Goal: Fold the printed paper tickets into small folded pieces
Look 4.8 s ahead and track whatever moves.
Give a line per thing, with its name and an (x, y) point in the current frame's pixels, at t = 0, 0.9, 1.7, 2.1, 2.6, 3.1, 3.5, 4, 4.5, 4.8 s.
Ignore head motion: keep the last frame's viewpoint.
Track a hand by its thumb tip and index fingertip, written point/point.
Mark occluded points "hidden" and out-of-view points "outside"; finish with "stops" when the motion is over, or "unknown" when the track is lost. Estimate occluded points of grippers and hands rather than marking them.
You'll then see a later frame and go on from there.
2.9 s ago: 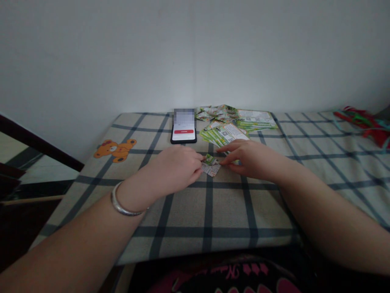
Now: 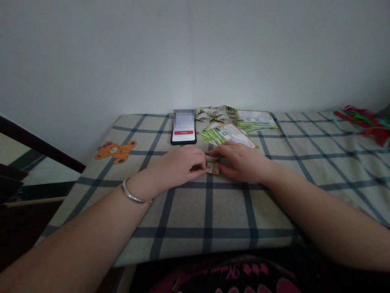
left hand: (204, 172)/(205, 172) (206, 178)/(205, 166) (203, 168)/(202, 165) (202, 167)/(197, 167) (201, 164)/(197, 167) (199, 166)/(196, 170) (202, 162)/(203, 162) (200, 162)/(201, 157) (200, 163)/(204, 161) (202, 163)/(204, 163)
right hand: (219, 167)/(211, 157) (223, 163)/(212, 161) (223, 166)/(220, 164) (222, 166)/(224, 167) (222, 163)/(223, 166) (220, 164)/(217, 166) (220, 161)/(214, 163) (220, 161)/(215, 161) (218, 163)/(214, 166) (218, 164)/(215, 167)

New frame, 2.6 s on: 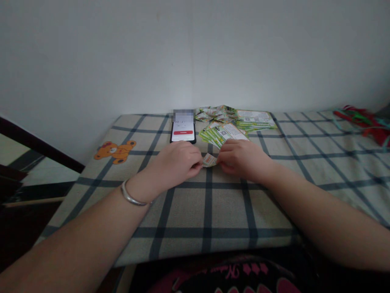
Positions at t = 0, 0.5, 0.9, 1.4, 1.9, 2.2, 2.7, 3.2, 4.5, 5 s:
left hand: (200, 164)/(196, 167) (198, 166)/(195, 170) (201, 162)/(203, 162) (200, 161)/(201, 157) (200, 163)/(204, 161) (201, 163)/(203, 163) (201, 163)/(205, 163) stops
right hand: (222, 163)/(223, 166) (219, 164)/(216, 166) (220, 161)/(213, 163) (220, 160)/(214, 161) (218, 163)/(214, 166) (218, 164)/(214, 166) (217, 164)/(217, 168) (217, 165)/(208, 167) (216, 163)/(210, 166) (215, 165)/(211, 166)

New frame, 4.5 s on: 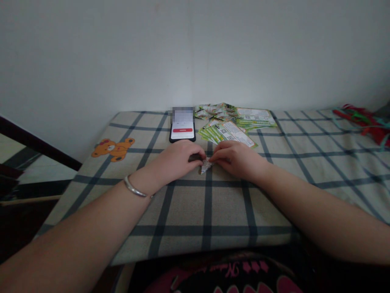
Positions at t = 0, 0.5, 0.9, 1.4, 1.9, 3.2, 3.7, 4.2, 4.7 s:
left hand: (201, 163)/(204, 161) (204, 165)/(205, 164) (202, 164)/(202, 165) (198, 165)/(201, 167) (196, 164)/(196, 168) (204, 161)/(200, 164) (206, 162)/(200, 162) (200, 160)/(204, 161) (199, 161)/(202, 163)
right hand: (216, 160)/(209, 164) (215, 162)/(211, 164) (215, 163)/(211, 165) (214, 165)/(210, 166) (219, 165)/(216, 168) (215, 160)/(213, 162) (214, 161)/(213, 161) (215, 160)/(213, 160) (213, 162)/(214, 164)

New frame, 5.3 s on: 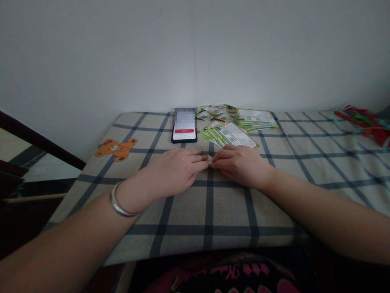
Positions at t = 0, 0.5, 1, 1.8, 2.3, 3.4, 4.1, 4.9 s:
small folded green-and-white paper ticket: (209, 160) (209, 162) (210, 162) (208, 161) (206, 161) (210, 157) (210, 148) (212, 154)
left hand: (199, 170)/(207, 167) (197, 170)/(207, 166) (193, 169)/(205, 165) (201, 167)/(201, 162) (201, 165)/(205, 160) (203, 155)/(205, 153) (209, 158)/(211, 147) (210, 159)/(211, 147)
right hand: (218, 166)/(212, 169) (221, 167)/(214, 168) (227, 166)/(219, 169) (220, 165)/(218, 165) (215, 165)/(213, 162) (214, 161)/(209, 159) (212, 155)/(214, 151) (215, 158)/(213, 151)

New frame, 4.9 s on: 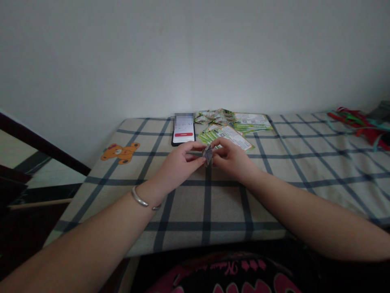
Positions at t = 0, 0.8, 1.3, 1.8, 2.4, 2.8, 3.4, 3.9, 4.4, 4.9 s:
left hand: (207, 159)/(207, 148) (206, 161)/(206, 149) (206, 158)/(208, 146) (203, 157)/(207, 145) (204, 158)/(204, 149) (204, 161)/(204, 146) (204, 161)/(208, 149) (206, 159)/(208, 158) (204, 159)/(204, 164) (205, 155)/(203, 161)
right hand: (211, 158)/(209, 152) (212, 159)/(206, 156) (209, 156)/(203, 148) (211, 153)/(206, 148) (211, 157)/(203, 157) (206, 162)/(206, 152) (206, 164)/(206, 161) (205, 163)/(206, 167) (206, 165)/(206, 168) (205, 165)/(209, 168)

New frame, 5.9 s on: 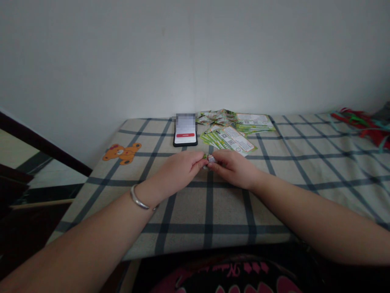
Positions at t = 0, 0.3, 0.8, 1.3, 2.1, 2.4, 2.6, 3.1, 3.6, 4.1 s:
left hand: (205, 161)/(198, 170) (207, 159)/(199, 170) (206, 165)/(199, 174) (204, 157)/(205, 158) (204, 162)/(205, 163) (201, 162)/(204, 163) (198, 161)/(201, 162) (200, 159)/(198, 160) (197, 158)/(202, 159) (200, 163)/(205, 164)
right hand: (208, 165)/(213, 171) (208, 162)/(212, 170) (209, 159)/(214, 166) (210, 161)/(213, 164) (212, 164)/(210, 164) (214, 164)/(211, 163) (217, 163)/(214, 163) (216, 158)/(216, 158) (221, 158)/(213, 159) (221, 158)/(213, 161)

